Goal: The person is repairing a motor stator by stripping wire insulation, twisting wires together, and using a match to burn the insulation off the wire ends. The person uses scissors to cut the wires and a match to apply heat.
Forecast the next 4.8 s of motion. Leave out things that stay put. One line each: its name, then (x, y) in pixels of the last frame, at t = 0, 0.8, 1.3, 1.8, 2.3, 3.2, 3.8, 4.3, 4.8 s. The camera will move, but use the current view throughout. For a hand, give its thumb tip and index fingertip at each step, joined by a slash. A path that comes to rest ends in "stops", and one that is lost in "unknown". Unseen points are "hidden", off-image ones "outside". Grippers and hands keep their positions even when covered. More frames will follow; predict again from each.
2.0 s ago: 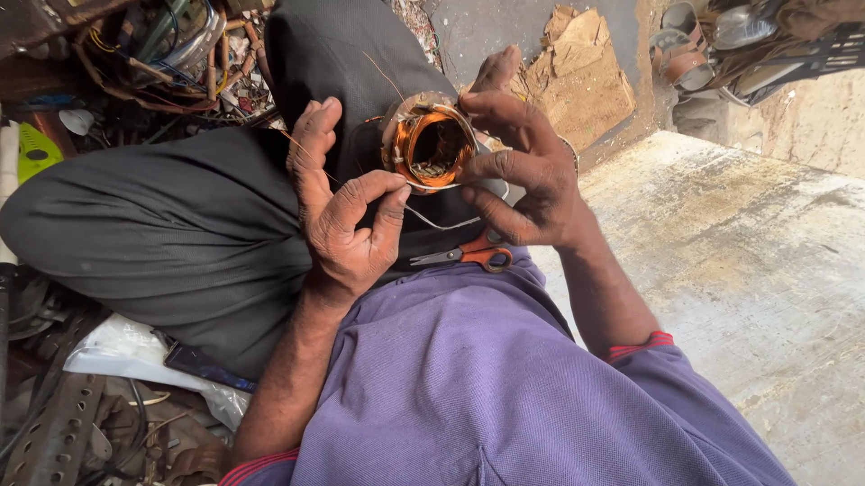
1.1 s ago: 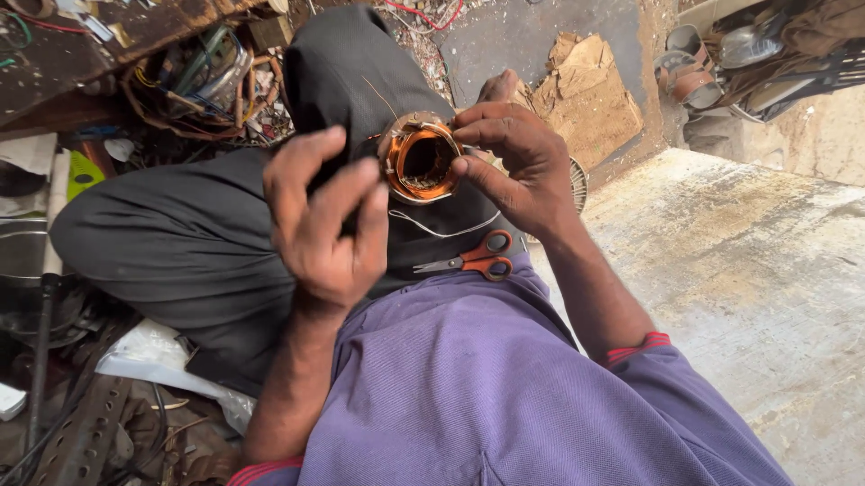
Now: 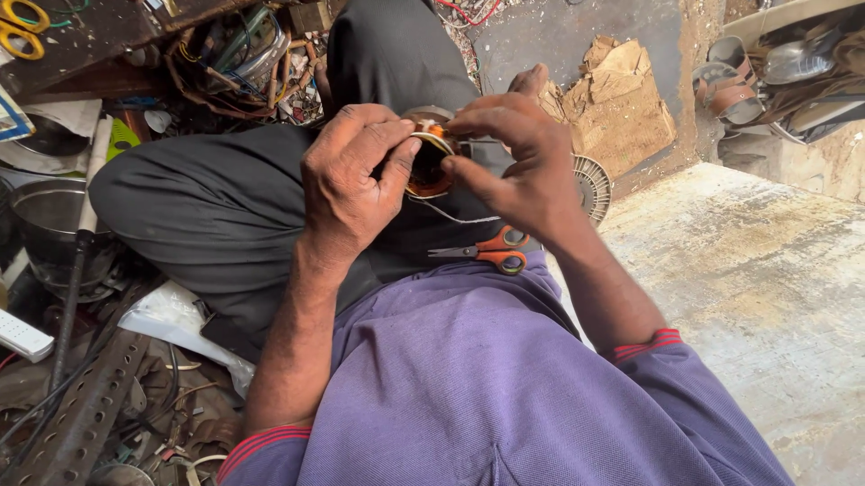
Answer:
copper-wound motor stator: (427, 157) (419, 131) stops
left hand: (413, 138)/(405, 125) (217, 154)/(193, 137) (253, 1)/outside outside (392, 7)/outside (515, 154)/(519, 119) (536, 254)/(542, 234) (500, 257)/(507, 245) (472, 244)/(477, 215)
right hand: (447, 164)/(455, 128) (550, 147)/(564, 120) (486, 265)/(479, 248) (489, 261)/(482, 237) (488, 237)/(492, 207) (628, 178)/(618, 167) (499, 250)/(493, 231) (508, 256)/(502, 225) (498, 232)/(496, 216)

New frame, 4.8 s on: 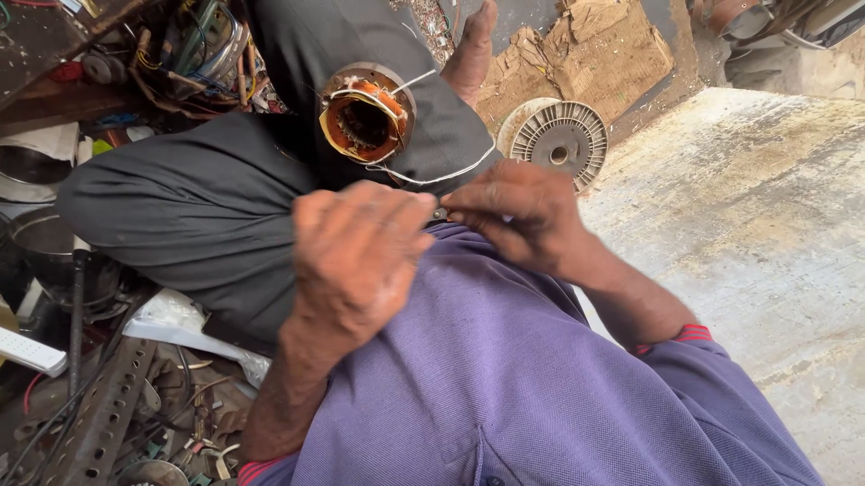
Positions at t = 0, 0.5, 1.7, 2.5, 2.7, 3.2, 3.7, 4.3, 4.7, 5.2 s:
short white sleeve piece: hidden hidden (486, 165) (485, 166) (489, 164) (484, 170) (480, 175) stops
left hand: (426, 236)/(420, 207) (436, 226)/(427, 201) (461, 213)/(448, 213) (458, 207)/(443, 210) (457, 210)/(444, 213) (456, 208)/(441, 208) (450, 208)/(434, 196) (443, 198)/(430, 199) (445, 200)/(431, 197) (450, 203)/(434, 186)
right hand: (460, 219)/(453, 203) (455, 217)/(450, 202) (488, 175)/(487, 145) (487, 179)/(490, 149) (490, 177)/(493, 147) (483, 186)/(487, 155) (483, 185)/(488, 158) (471, 192)/(479, 164) (473, 188)/(480, 160) (473, 185)/(479, 161)

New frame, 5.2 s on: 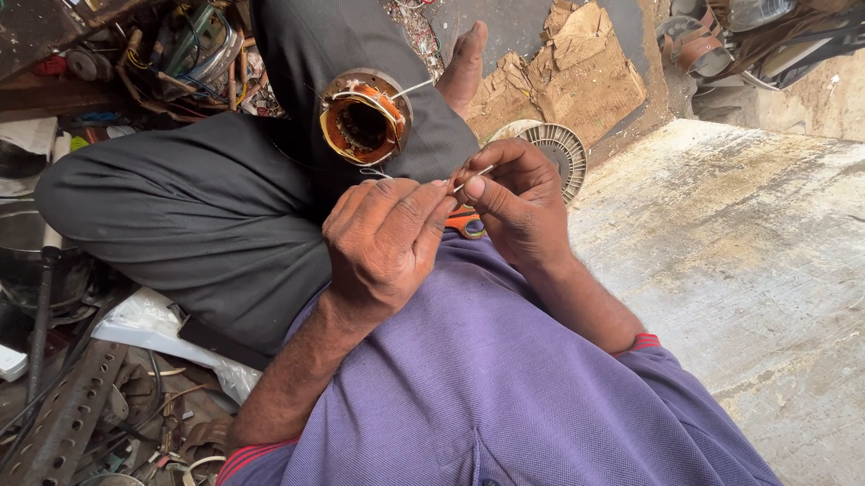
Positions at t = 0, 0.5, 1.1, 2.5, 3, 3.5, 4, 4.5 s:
short white sleeve piece: (474, 177) (468, 180) (470, 176) hidden hidden hidden (382, 169) (382, 169)
left hand: (453, 202)/(440, 184) (450, 195)/(437, 191) (453, 196)/(437, 183) (406, 207)/(404, 206) (422, 193)/(423, 183) (401, 187)/(407, 175) (373, 182)/(362, 162) (288, 163)/(271, 131)
right hand: (473, 186)/(479, 163) (469, 189)/(477, 167) (468, 184)/(477, 161) (556, 244)/(547, 232) (572, 276)/(554, 263) (570, 289)/(546, 276) (608, 114)/(601, 118) (498, 136)/(501, 121)

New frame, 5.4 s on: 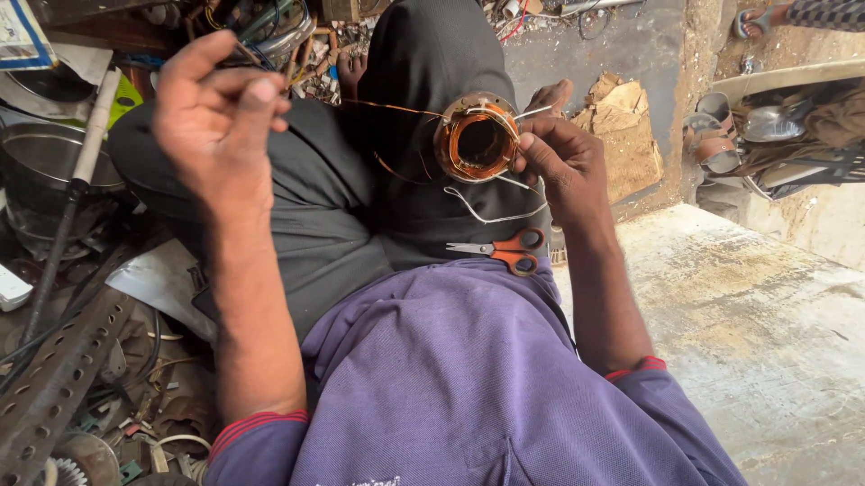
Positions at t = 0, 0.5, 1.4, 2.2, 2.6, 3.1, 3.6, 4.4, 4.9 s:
orange-handled scissors: (499, 250) (499, 250) (493, 240) (488, 238) (450, 167) (293, 71) (279, 83) (280, 79) (275, 87)
long white insulation sleeve: hidden hidden hidden outside outside outside outside (260, 29) outside
left hand: (271, 82)/(225, 42) (227, 119)/(195, 93) outside outside (269, 13)/(292, 14) (262, 40)/(258, 41) (261, 46)/(249, 29) (246, 56)/(243, 42) (245, 60)/(239, 48)
right hand: (523, 137)/(514, 136) (512, 130)/(502, 122) (513, 270)/(499, 238) (514, 269)/(497, 229) (502, 203)/(445, 147) (344, 97)/(313, 75) (339, 100)/(304, 88) (322, 111)/(290, 88) (316, 120)/(279, 93)

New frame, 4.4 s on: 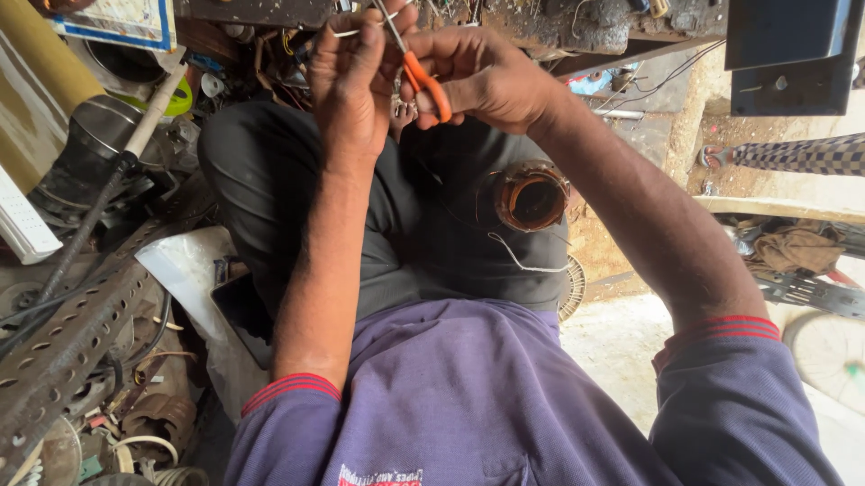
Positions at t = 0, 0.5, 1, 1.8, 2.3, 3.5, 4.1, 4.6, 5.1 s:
orange-handled scissors: (412, 65) (404, 70) (414, 81) (431, 53) (434, 35) hidden hidden hidden outside
long white insulation sleeve: (392, 15) outside outside outside outside outside stops
short white sleeve piece: hidden (342, 37) (323, 28) (363, 26) (365, 14) hidden outside outside (607, 22)
left hand: (370, 34)/(374, 21) (368, 37)/(366, 25) (353, 31)/(352, 19) (397, 7)/outside (396, 4)/outside outside outside outside outside
right hand: (426, 104)/(398, 75) (417, 111)/(388, 76) (434, 120)/(411, 99) (442, 87)/(419, 59) (448, 73)/(428, 61) outside outside outside outside

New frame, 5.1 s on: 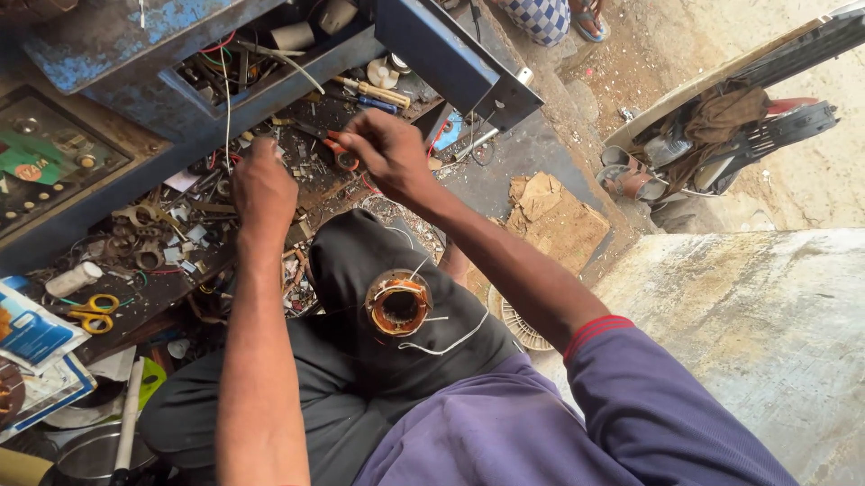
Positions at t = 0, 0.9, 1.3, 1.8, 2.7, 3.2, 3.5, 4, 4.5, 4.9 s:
orange-handled scissors: (338, 147) (287, 214) hidden hidden hidden hidden hidden hidden hidden hidden
short white sleeve piece: (313, 209) (398, 390) hidden hidden hidden hidden hidden hidden hidden (440, 371)
left hand: (273, 154)/(274, 143) (383, 393)/(373, 393) (383, 439)/(375, 443) (365, 396)/(355, 394) (415, 413)/(410, 408) (425, 410)/(419, 403) (429, 401)/(421, 405) (431, 395)/(422, 400) (434, 389)/(425, 391) (425, 398)/(415, 397)
right hand: (345, 139)/(353, 141) (400, 398)/(399, 375) (437, 403)/(436, 407) (440, 394)/(431, 390) (442, 393)/(437, 385) (450, 380)/(442, 375) (451, 365)/(443, 356) (449, 366)/(440, 357) (445, 372)/(435, 363) (446, 375)/(438, 363)

